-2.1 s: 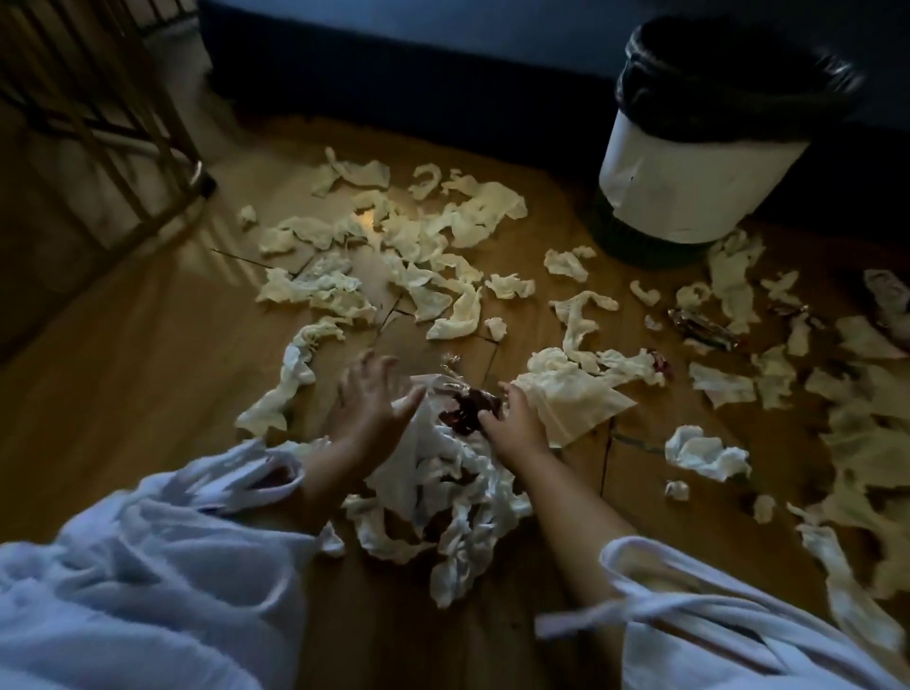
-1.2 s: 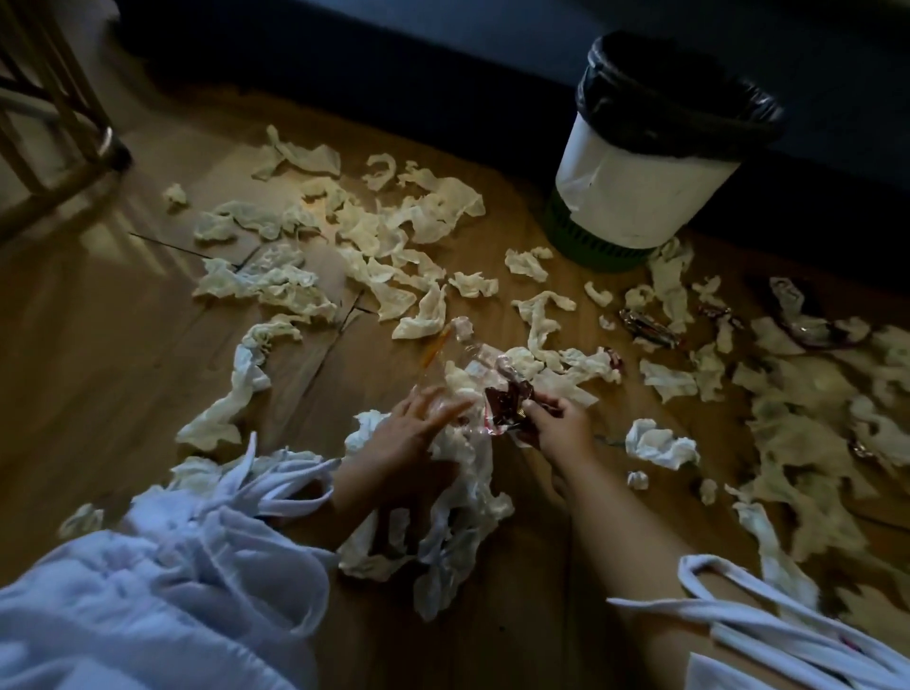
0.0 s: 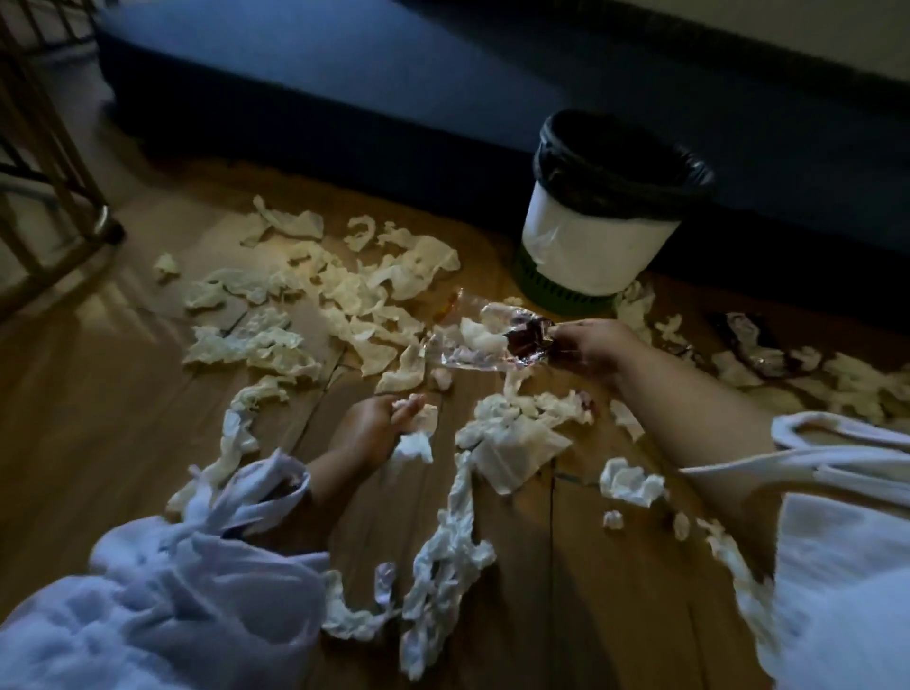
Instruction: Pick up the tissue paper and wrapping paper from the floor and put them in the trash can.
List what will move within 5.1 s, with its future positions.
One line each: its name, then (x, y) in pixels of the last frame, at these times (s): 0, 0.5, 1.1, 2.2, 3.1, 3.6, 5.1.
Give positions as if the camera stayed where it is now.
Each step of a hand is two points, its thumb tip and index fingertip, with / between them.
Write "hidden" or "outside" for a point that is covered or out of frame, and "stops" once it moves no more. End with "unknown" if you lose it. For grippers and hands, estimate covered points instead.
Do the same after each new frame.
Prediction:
clear and dark red plastic wrapper: (491, 337) (591, 212) (653, 159) hidden hidden hidden hidden
white tissue piece: (417, 434) (514, 302) (590, 243) (646, 148) hidden hidden hidden
large white tissue: (515, 444) (515, 444) (515, 444) hidden (496, 438) (526, 463) (514, 506)
crumpled white tissue: (631, 482) (631, 482) hidden hidden (617, 480) (611, 516) hidden
long twisted tissue: (444, 569) (444, 569) (444, 569) (444, 569) (444, 569) (444, 569) (507, 589)
left hand: (424, 393)/(424, 412) (504, 277)/(508, 299) (573, 195)/(549, 239) (660, 102)/(631, 125) (565, 446)/(558, 430) (539, 478)/(539, 478) (554, 499)/(508, 494)
right hand: (549, 333)/(549, 334) (643, 233)/(643, 238) (689, 153)/(677, 155) (676, 224)/(676, 185) (604, 483)/(604, 450) (625, 546)/(598, 521) (623, 536)/(608, 516)

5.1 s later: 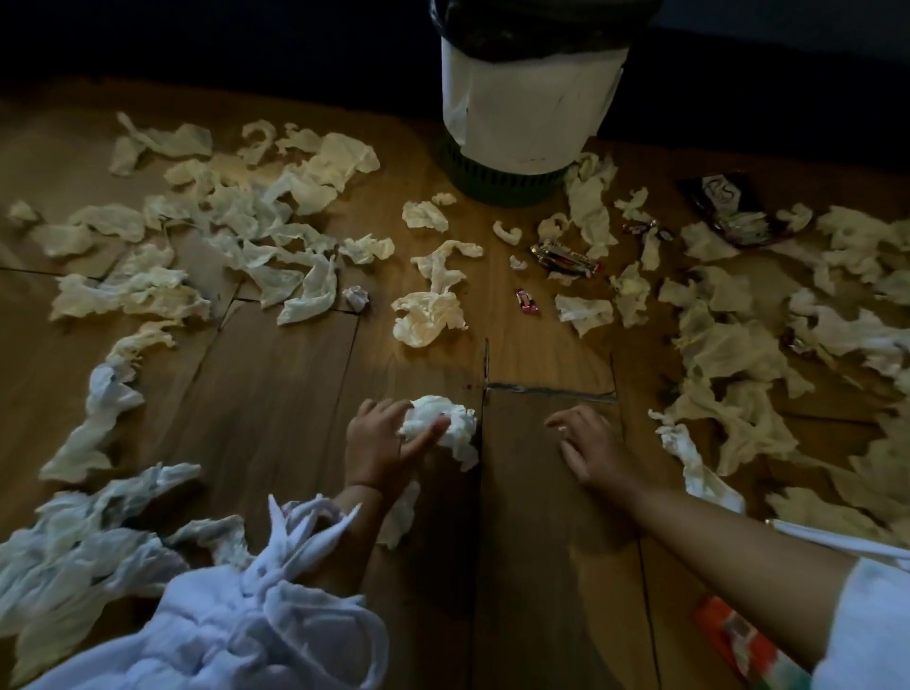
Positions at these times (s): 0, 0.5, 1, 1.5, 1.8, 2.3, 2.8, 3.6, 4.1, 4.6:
large white tissue: (438, 424) (489, 443) (504, 400) (491, 391) (470, 339) outside outside outside hidden hidden
crumpled white tissue: hidden (656, 437) (678, 429) (637, 420) (627, 401) (696, 131) outside hidden hidden hidden
long twisted tissue: (398, 515) (441, 511) (482, 508) (484, 502) (483, 440) (568, 143) (537, 17) outside hidden hidden
white tissue strip: (700, 467) (666, 429) (698, 473) (673, 516) (658, 415) (791, 82) outside hidden hidden hidden
left hand: (446, 413)/(422, 413) (498, 469)/(481, 414) (516, 407)/(506, 403) (504, 400)/(507, 391) (484, 349)/(484, 352) outside/(561, 9) outside outside outside (524, 197)/(514, 189)
right hand: (559, 439)/(543, 421) (642, 460)/(643, 430) (698, 402)/(688, 388) (587, 440)/(587, 434) (591, 334)/(598, 353) outside/(682, 33) outside outside outside (572, 251)/(572, 241)

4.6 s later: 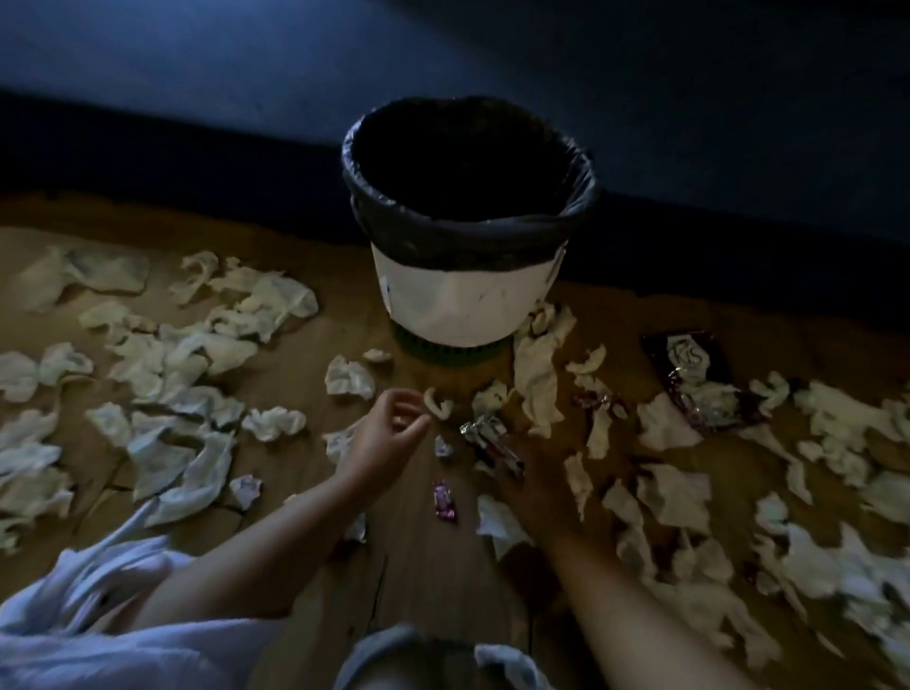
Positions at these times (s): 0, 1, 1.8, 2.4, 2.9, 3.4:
shiny foil wrapper: (491, 444) (495, 439) (558, 122) hidden hidden hidden
small flat tissue: (500, 524) (473, 489) (494, 188) (527, 224) (483, 211) hidden
crumpled cream tissue: (341, 444) (395, 448) (394, 327) (388, 193) (423, 159) hidden
left hand: (430, 414)/(423, 398) (397, 473)/(393, 466) (398, 303)/(395, 311) (397, 161)/(392, 177) (455, 147)/(438, 161) (389, 356)/(393, 353)
right hand: (494, 461)/(499, 440) (489, 475)/(494, 468) (521, 170)/(526, 156) (545, 211)/(535, 219) (524, 181)/(515, 199) (475, 368)/(466, 357)

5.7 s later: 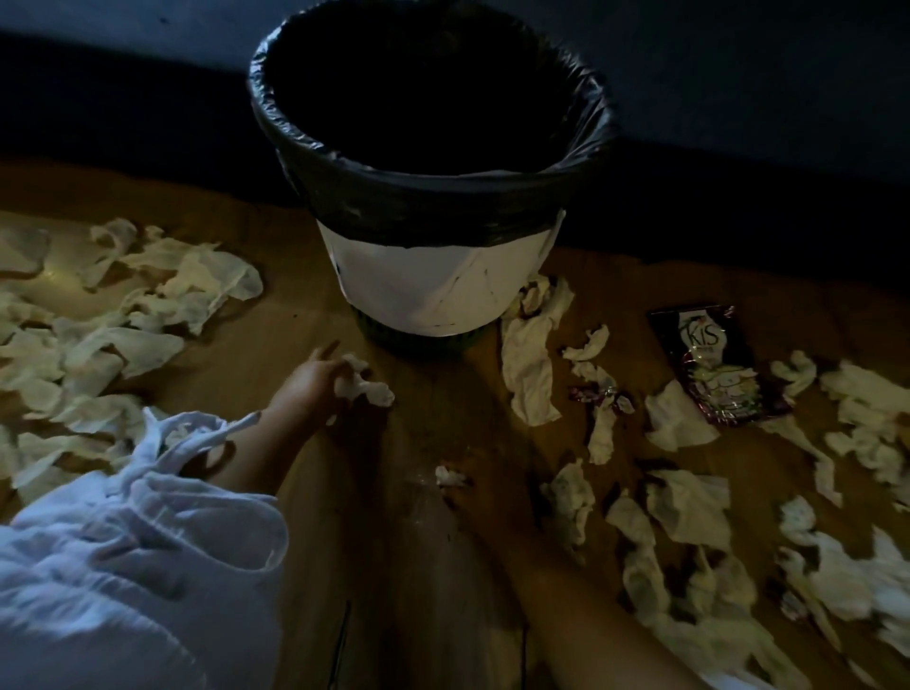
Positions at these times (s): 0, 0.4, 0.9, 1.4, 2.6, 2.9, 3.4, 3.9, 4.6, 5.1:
small pink candy wrapper: (451, 479) (457, 499) (463, 500) hidden hidden hidden hidden hidden hidden hidden
small crumpled tissue: (364, 384) (378, 401) (389, 417) (417, 332) hidden hidden hidden hidden hidden hidden
curled tissue scrap: (448, 475) (455, 490) (468, 486) (552, 322) hidden hidden hidden hidden hidden hidden
left hand: (353, 380)/(349, 365) (363, 419)/(368, 385) (378, 426)/(384, 403) (434, 349)/(438, 309) outside outside outside outside outside outside
right hand: (442, 477)/(448, 458) (450, 498)/(449, 477) (457, 506)/(461, 480) (525, 334)/(553, 296) outside outside outside outside outside outside

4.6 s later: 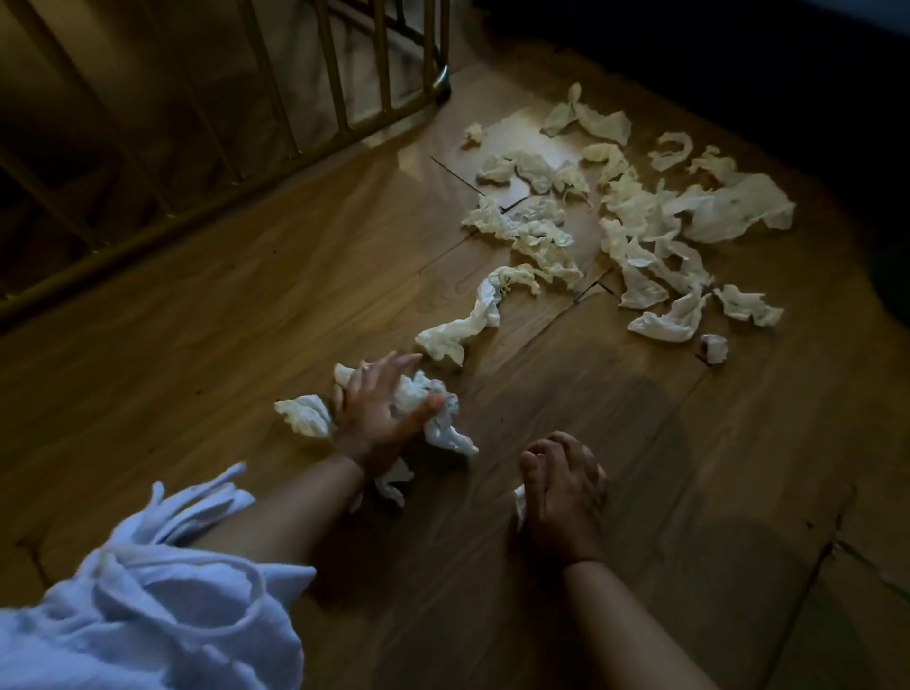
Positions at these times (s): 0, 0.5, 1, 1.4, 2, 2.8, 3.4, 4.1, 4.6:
large rumpled white tissue: (419, 403) (473, 427) (301, 422) (362, 443) (412, 421) (432, 402) (557, 195) outside outside
bent white tissue strip: (520, 504) (520, 510) (520, 508) hidden hidden hidden hidden outside hidden
long twisted tissue strip: (476, 313) (476, 313) (476, 313) (476, 313) (476, 313) (437, 399) (587, 220) outside outside
left hand: (439, 394)/(423, 353) (471, 440)/(484, 402) (279, 384)/(299, 423) (388, 435)/(372, 387) (424, 418)/(424, 393) (460, 404)/(437, 396) (623, 166)/(601, 198) outside outside
right hand: (530, 457)/(521, 454) (541, 452)/(521, 456) (544, 453)/(527, 457) (472, 520)/(480, 450) (492, 499)/(489, 452) (504, 501)/(500, 474) (787, 272)/(816, 302) outside outside

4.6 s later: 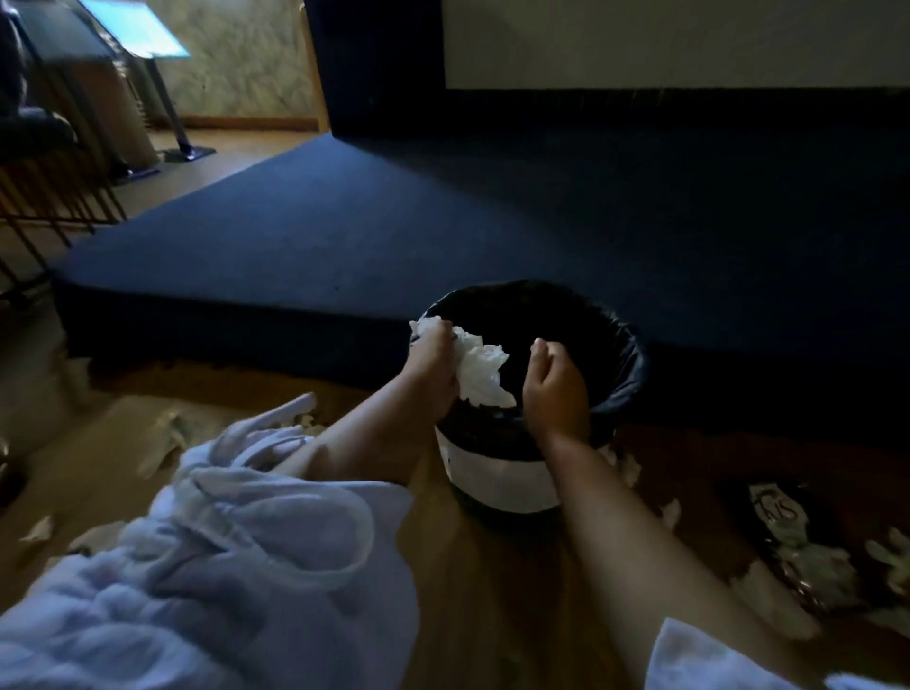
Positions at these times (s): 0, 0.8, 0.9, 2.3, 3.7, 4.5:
folded white tissue: (262, 673) (262, 673) (262, 673) (173, 683) (125, 649) (101, 632)
small tissue ball: (305, 688) (305, 688) (305, 688) (288, 671) (140, 653) (174, 685)
small wrinkled tissue: (334, 600) (334, 600) (334, 600) (334, 600) (157, 645) (189, 676)
left hand: (459, 332)/(476, 337) (320, 437)/(324, 430) (266, 497)/(271, 490) outside (119, 664)/(109, 624) (98, 640)/(83, 614)
right hand: (538, 344)/(526, 364) (373, 421)/(373, 421) (335, 485)/(334, 484) (284, 658)/(289, 659) (126, 663)/(161, 616) outside/(182, 663)

